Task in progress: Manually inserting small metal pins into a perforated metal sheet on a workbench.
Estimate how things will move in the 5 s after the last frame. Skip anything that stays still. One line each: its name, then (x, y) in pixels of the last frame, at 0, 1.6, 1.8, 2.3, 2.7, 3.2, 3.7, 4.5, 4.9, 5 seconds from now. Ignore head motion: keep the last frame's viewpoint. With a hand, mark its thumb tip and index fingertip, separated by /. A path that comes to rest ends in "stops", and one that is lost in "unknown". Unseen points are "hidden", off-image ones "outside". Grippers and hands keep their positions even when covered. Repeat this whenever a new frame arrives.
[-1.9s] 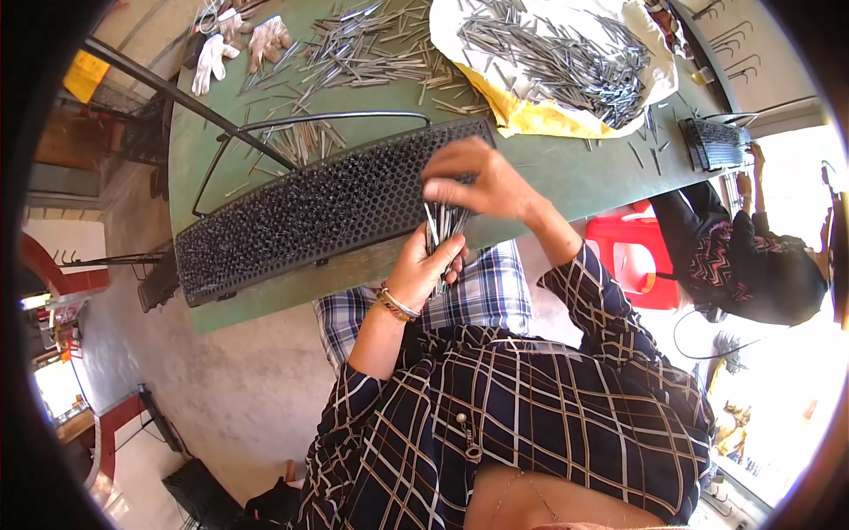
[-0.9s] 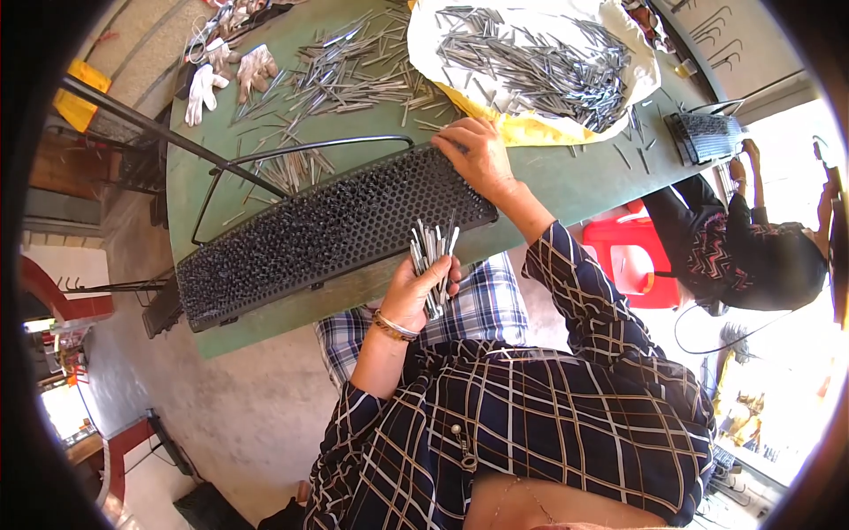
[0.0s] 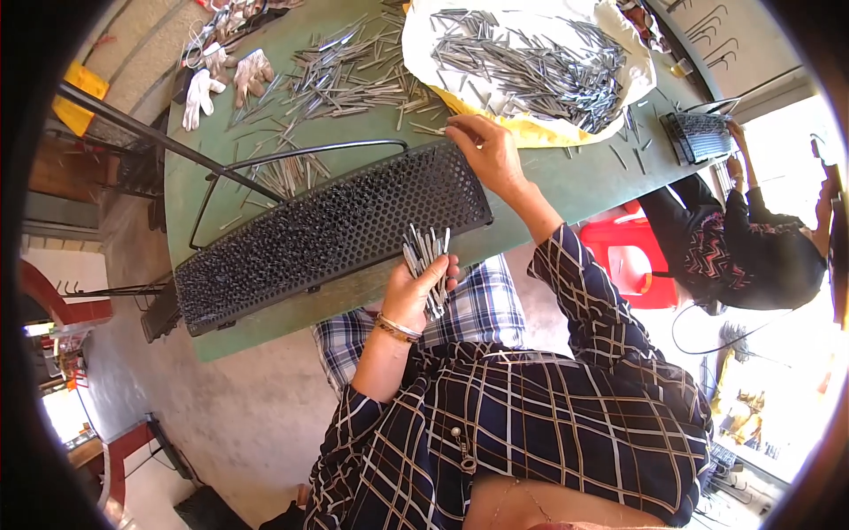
right hand: (453, 133)/(454, 123) (450, 144)/(450, 129) (452, 146)/(453, 134) (421, 220)/(419, 223) (435, 157)/(433, 155) (421, 152)/(418, 142) (416, 162)/(414, 152) (444, 136)/(444, 129) (438, 143)/(435, 138) (439, 146)/(435, 139)

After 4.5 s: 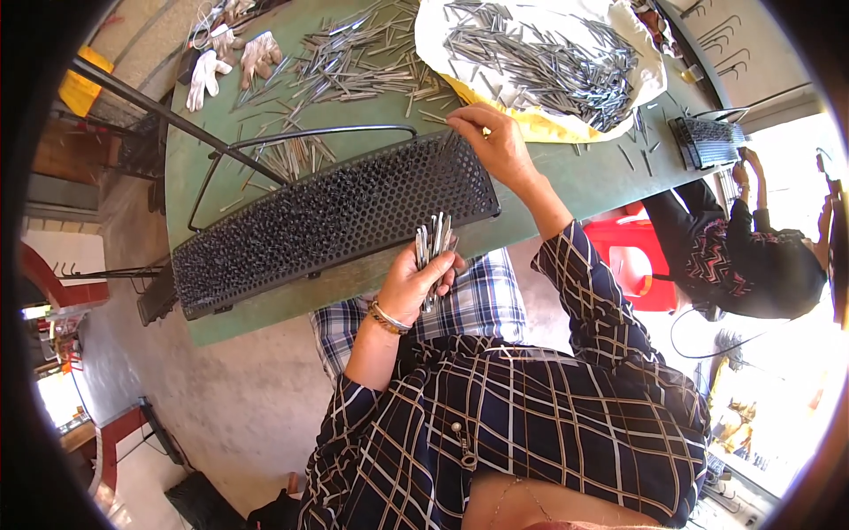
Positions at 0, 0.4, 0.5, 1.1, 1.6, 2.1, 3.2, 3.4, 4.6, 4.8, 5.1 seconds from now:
bundle of metal pins: (432, 253) (430, 254) (429, 253) (429, 255) (428, 259) (426, 252) (423, 251) (424, 252) (418, 264) stops
left hand: (449, 255)/(454, 243) (445, 254)/(450, 242) (444, 254)/(448, 242) (443, 255)/(447, 244) (443, 254)/(450, 245) (442, 243)/(445, 234) (435, 241)/(440, 236) (436, 242)/(440, 235) (427, 254)/(436, 254) (427, 253)/(435, 250) (429, 253)/(432, 244)
right hand: (455, 124)/(454, 118) (449, 131)/(445, 126) (449, 134)/(446, 127) (451, 131)/(445, 125) (439, 149)/(436, 136) (429, 207)/(431, 210) (456, 128)/(456, 122) (457, 139)/(454, 131) (478, 126)/(475, 117) (474, 125)/(471, 117) (464, 138)/(463, 129)

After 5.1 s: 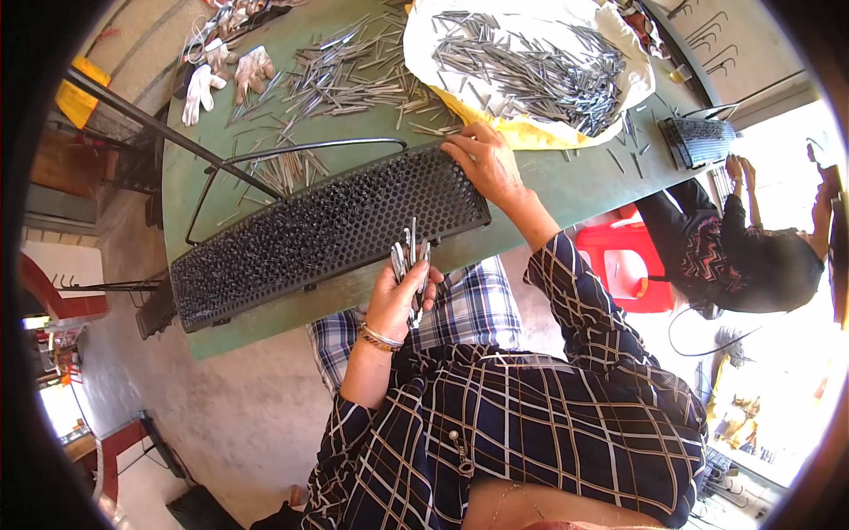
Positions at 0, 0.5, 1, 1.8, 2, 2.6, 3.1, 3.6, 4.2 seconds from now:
right hand: (455, 148)/(454, 139) (448, 175)/(443, 176) (470, 129)/(472, 123) (467, 138)/(471, 134) (467, 140)/(469, 134) (416, 231)/(416, 229) (429, 180)/(427, 180) (415, 160)/(418, 150) (415, 165)/(414, 153)

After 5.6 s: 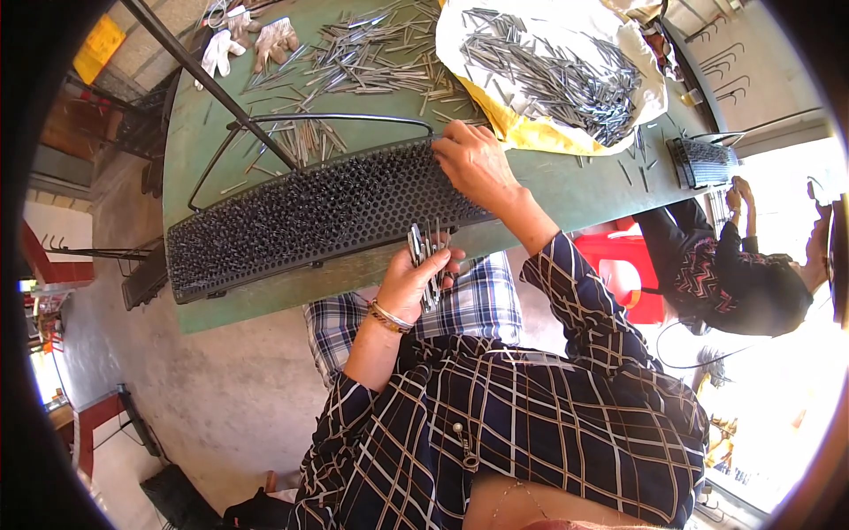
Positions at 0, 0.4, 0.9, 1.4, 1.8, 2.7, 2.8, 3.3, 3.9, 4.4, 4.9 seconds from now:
bundle of metal pins: (427, 260) (426, 258) (424, 257) (429, 254) (431, 256) (431, 258) (428, 254) (442, 250) (435, 261) stops
pinch of metal pins: hidden hidden hidden (440, 227) (453, 145) hidden hidden hidden hidden hidden hidden
left hand: (445, 251)/(447, 240) (446, 249)/(449, 238) (442, 249)/(447, 241) (449, 248)/(451, 236) (450, 246)/(453, 238) (446, 249)/(451, 239) (444, 245)/(449, 235) (460, 250)/(465, 244) (450, 248)/(457, 240) stops
right hand: (444, 157)/(442, 150) (443, 150)/(440, 146) (442, 155)/(441, 154) (440, 202)/(438, 204) (464, 134)/(462, 129) (462, 148)/(461, 139) (463, 154)/(464, 147) (446, 211)/(446, 212) (476, 137)/(475, 129) stops

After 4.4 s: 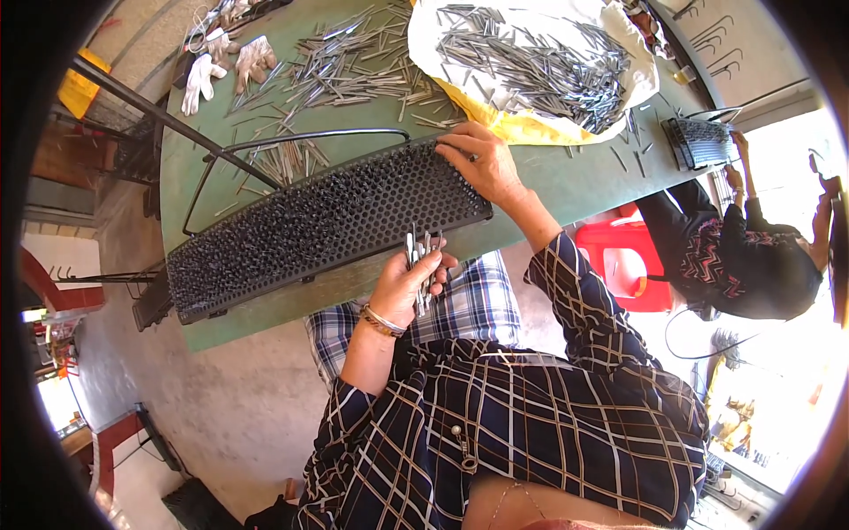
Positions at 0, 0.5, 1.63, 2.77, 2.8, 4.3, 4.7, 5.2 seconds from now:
right hand: (446, 151)/(444, 139) (450, 146)/(451, 136) (465, 143)/(463, 140) (462, 166)/(462, 161) (469, 152)/(469, 147) (432, 171)/(430, 173) (421, 148)/(422, 140) (407, 164)/(408, 153)

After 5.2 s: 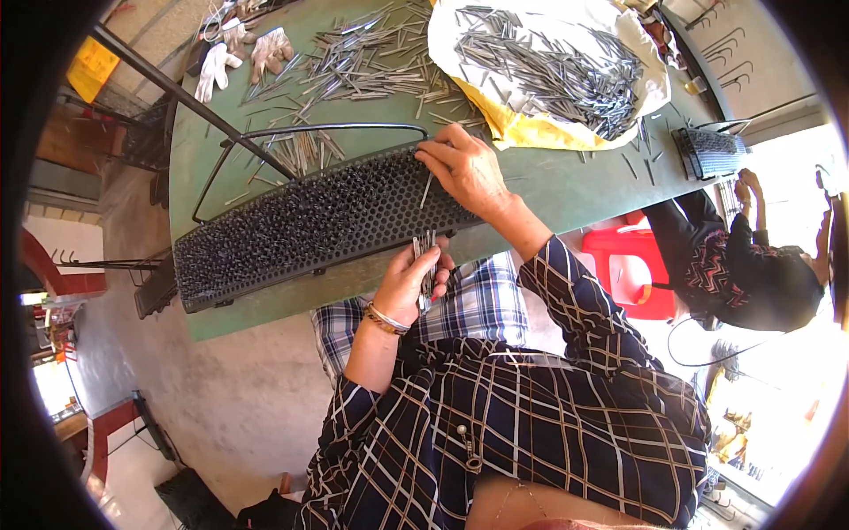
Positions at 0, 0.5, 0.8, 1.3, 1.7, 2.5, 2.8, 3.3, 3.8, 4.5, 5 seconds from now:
bundle of metal pins: (424, 268) (418, 269) (404, 269) (420, 269) (422, 271) (421, 261) (423, 258) (422, 252) (425, 253) (425, 254) hidden
thin metal pin: (426, 189) (426, 189) (427, 233) hidden hidden hidden hidden hidden hidden hidden hidden
pinch of metal pins: hidden hidden hidden hidden hidden hidden hidden (438, 207) (451, 168) hidden hidden
left hand: (434, 248)/(445, 243) (426, 250)/(436, 245) (413, 250)/(424, 244) (430, 248)/(442, 254) (431, 251)/(442, 248) (431, 246)/(438, 243) (437, 244)/(444, 242) (434, 232)/(444, 233) (438, 239)/(446, 240) (437, 240)/(446, 242) unknown
right hand: (423, 161)/(425, 150) (428, 186)/(426, 170) (439, 238)/(431, 215) (435, 151)/(438, 132) (434, 158)/(436, 146) (438, 164)/(441, 155) (426, 222)/(426, 221) (449, 183)/(441, 187) (462, 150)/(456, 153) (450, 155)/(446, 143) (444, 158)/(440, 148)

